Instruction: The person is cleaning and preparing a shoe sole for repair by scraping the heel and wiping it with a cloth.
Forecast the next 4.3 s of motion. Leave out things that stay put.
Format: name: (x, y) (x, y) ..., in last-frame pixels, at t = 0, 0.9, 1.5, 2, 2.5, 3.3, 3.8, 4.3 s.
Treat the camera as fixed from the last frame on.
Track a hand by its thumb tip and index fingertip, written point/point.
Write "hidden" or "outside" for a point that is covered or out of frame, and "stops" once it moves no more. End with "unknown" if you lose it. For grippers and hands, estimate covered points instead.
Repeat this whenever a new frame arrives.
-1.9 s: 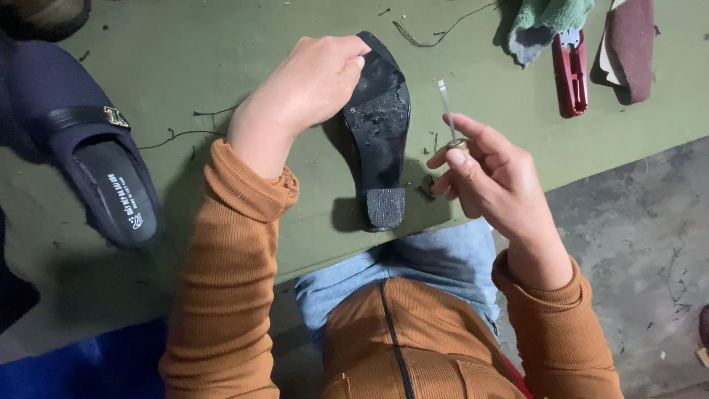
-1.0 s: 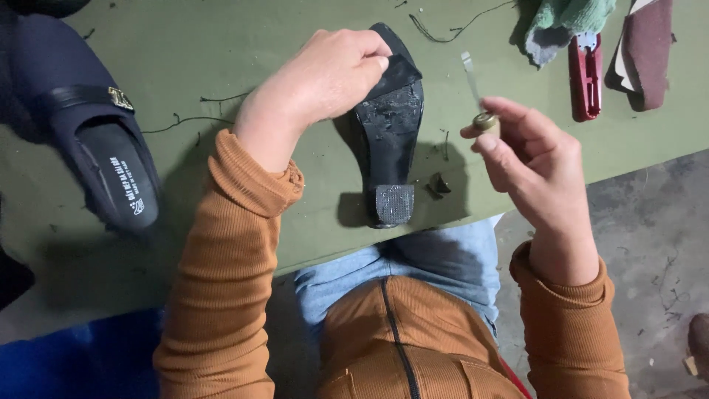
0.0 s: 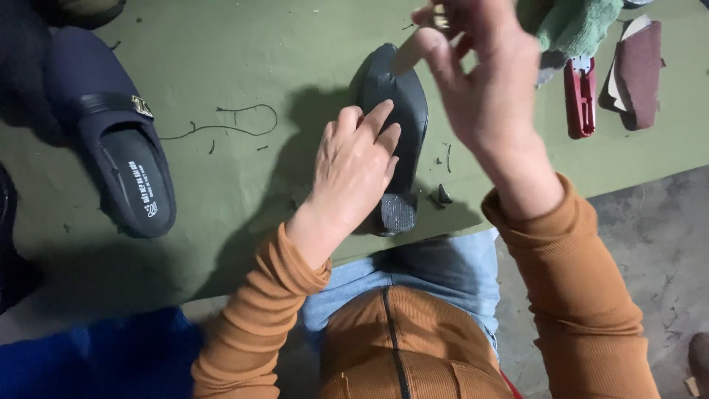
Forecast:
wooden-handled awl: (434, 24) (439, 19) (512, 98) (406, 106) (363, 106) (374, 27) (385, 27) (481, 113)
left hand: (390, 158)/(390, 133) (387, 160)/(392, 124) (337, 171)/(334, 143) (350, 193)/(348, 168) (339, 184)/(335, 161) (367, 162)/(385, 124) (363, 153)/(380, 126) (373, 106)/(383, 97)
right hand: (422, 30)/(432, 15) (455, 0)/(455, 0) (501, 103)/(513, 76) (390, 116)/(406, 88) (353, 109)/(357, 99) (365, 21)/(381, 25) (375, 33)/(386, 6) (463, 116)/(481, 97)

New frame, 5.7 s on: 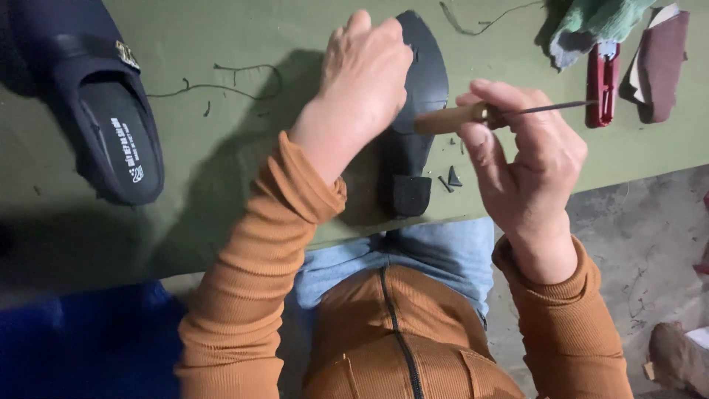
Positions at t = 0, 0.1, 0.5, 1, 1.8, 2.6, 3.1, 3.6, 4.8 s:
black block-heeled shoe: (414, 111) (414, 111) (411, 112) (415, 109) (425, 111) (397, 114) (389, 126) (399, 122) (412, 112)
wooden-handled awl: (483, 115) (470, 125) (451, 122) (570, 82) outside (464, 37) (390, 42) (465, 70) (593, 72)
left hand: (391, 83)/(396, 72) (379, 61)/(405, 64) (373, 64)/(406, 68) (385, 63)/(410, 60) (418, 143)/(417, 88) (392, 227)/(369, 169) (405, 218)/(382, 179) (402, 218)/(381, 181) (395, 217)/(387, 177)
right hand: (472, 127)/(479, 90) (456, 134)/(463, 99) (423, 126)/(432, 103) (563, 87)/(578, 45) outside (463, 22)/outside (374, 46)/(380, 50) (467, 45)/(485, 44) (593, 62)/(592, 58)

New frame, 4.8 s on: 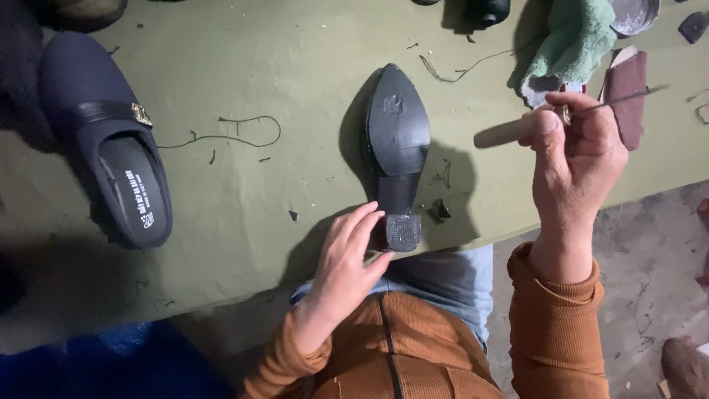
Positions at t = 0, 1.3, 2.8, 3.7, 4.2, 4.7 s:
black block-heeled shoe: (397, 153) (397, 146) (389, 147) (389, 147) (393, 154) (378, 142)
wooden-handled awl: (552, 117) (502, 125) (473, 142) (468, 127) (511, 118) (520, 139)
left hand: (387, 248)/(378, 211) (416, 42)/(424, 61) (352, 133)/(363, 104) (364, 206)/(362, 178) (404, 247)/(366, 203) (368, 235)/(343, 199)
right hand: (550, 109)/(549, 104) (506, 141)/(511, 97) (472, 152)/(482, 119) (476, 135)/(474, 110) (493, 139)/(506, 104) (500, 150)/(513, 120)

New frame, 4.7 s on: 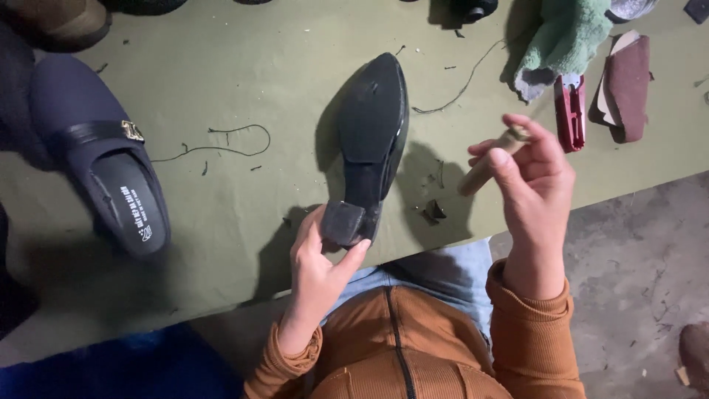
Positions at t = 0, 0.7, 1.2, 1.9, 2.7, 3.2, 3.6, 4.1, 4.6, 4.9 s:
black block-heeled shoe: (368, 147) (390, 148) (391, 149) (391, 144) (392, 147) (388, 150) (381, 150) (381, 150) (391, 146) (388, 147)
wooden-handled awl: (512, 140) (509, 142) (541, 142) (494, 146) (486, 143) (480, 134) (487, 98) (391, 40) (473, 55) (492, 49)
left hand: (363, 241)/(335, 206) (396, 239)/(374, 210) (394, 188)/(394, 139) (405, 121)/(385, 136) (390, 168)/(391, 126) (402, 152)/(389, 133) (341, 128)/(349, 110) (351, 172)/(354, 148) (412, 174)/(391, 122) (401, 170)/(383, 124)
right hand: (491, 152)/(504, 120) (501, 151)/(498, 131) (543, 149)/(528, 130) (506, 143)/(487, 135) (485, 151)/(483, 128) (463, 162)/(480, 120) (460, 122)/(484, 90) (386, 48)/(384, 24) (458, 57)/(472, 38) (476, 49)/(486, 31)

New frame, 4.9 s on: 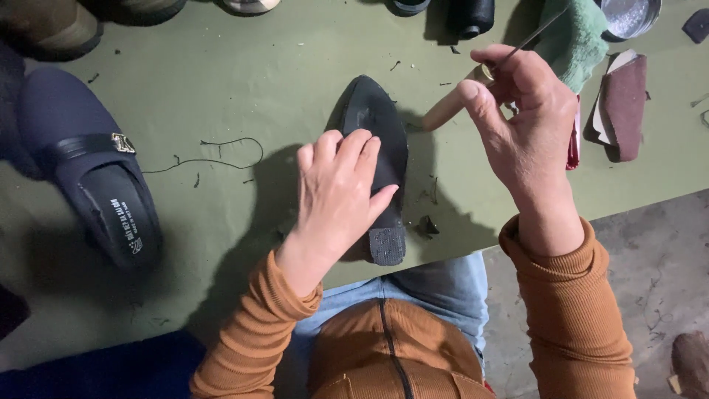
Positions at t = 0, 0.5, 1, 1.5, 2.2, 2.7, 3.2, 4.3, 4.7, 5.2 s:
black block-heeled shoe: (378, 166) (374, 170) (373, 175) (367, 177) (369, 166) (365, 163) (350, 167) (373, 170) (374, 168) (366, 164)
wooden-handled awl: (481, 76) (406, 65) (349, 60) (534, 128) (466, 186) (458, 180) (468, 178) (439, 130) (465, 155) (389, 93)
left hand: (391, 188)/(373, 144) (393, 194)/(365, 144) (392, 203)/(363, 150) (359, 247)/(336, 191) (384, 258)/(360, 219) (367, 249)/(338, 217) (335, 261)/(312, 220) (395, 253)/(360, 233) (373, 262)/(358, 222) (387, 197)/(387, 160)
right hand: (464, 77)/(476, 58) (382, 64)/(397, 41) (341, 72)/(345, 53) (535, 117)/(523, 91) (463, 206)/(470, 174) (456, 199)/(465, 171) (464, 195)/(467, 173) (436, 146)/(444, 120) (444, 170)/(446, 166) (357, 109)/(380, 103)

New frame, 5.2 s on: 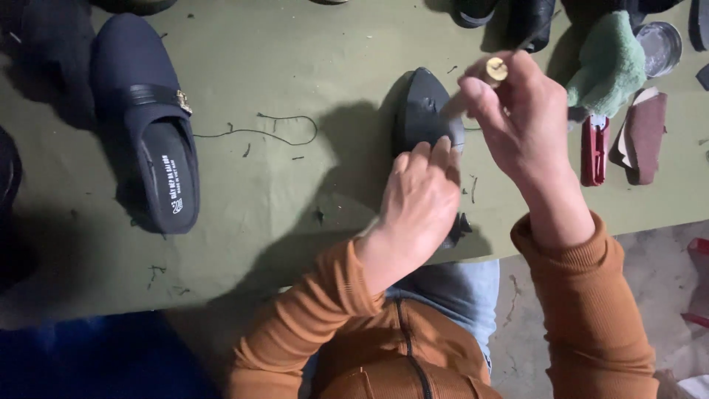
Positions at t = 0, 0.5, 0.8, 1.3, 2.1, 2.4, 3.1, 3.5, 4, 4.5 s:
black block-heeled shoe: (428, 150) (420, 144) (427, 148) (443, 156) (435, 154) (436, 155) (445, 154) (439, 153) stops
wooden-handled awl: (492, 73) (430, 51) (449, 39) (560, 86) (498, 157) (593, 145) (526, 178) (518, 182) (510, 175) (490, 133)
left hand: (446, 181)/(451, 146) (443, 182)/(442, 175) (441, 162)/(440, 138) (422, 129)/(441, 135) (399, 134)/(420, 147) (428, 170)/(427, 148) (448, 121)/(428, 150) (433, 90)/(409, 113) (427, 72)/(402, 84) (428, 80)/(397, 93)
right hand: (463, 82)/(474, 84) (417, 63)/(424, 38) (442, 51)/(447, 30) (548, 86)/(559, 67) (481, 159)/(484, 150) (585, 143)/(584, 115) (509, 188)/(525, 157) (502, 194)/(515, 162) (500, 193)/(509, 154) (484, 144)/(493, 123)

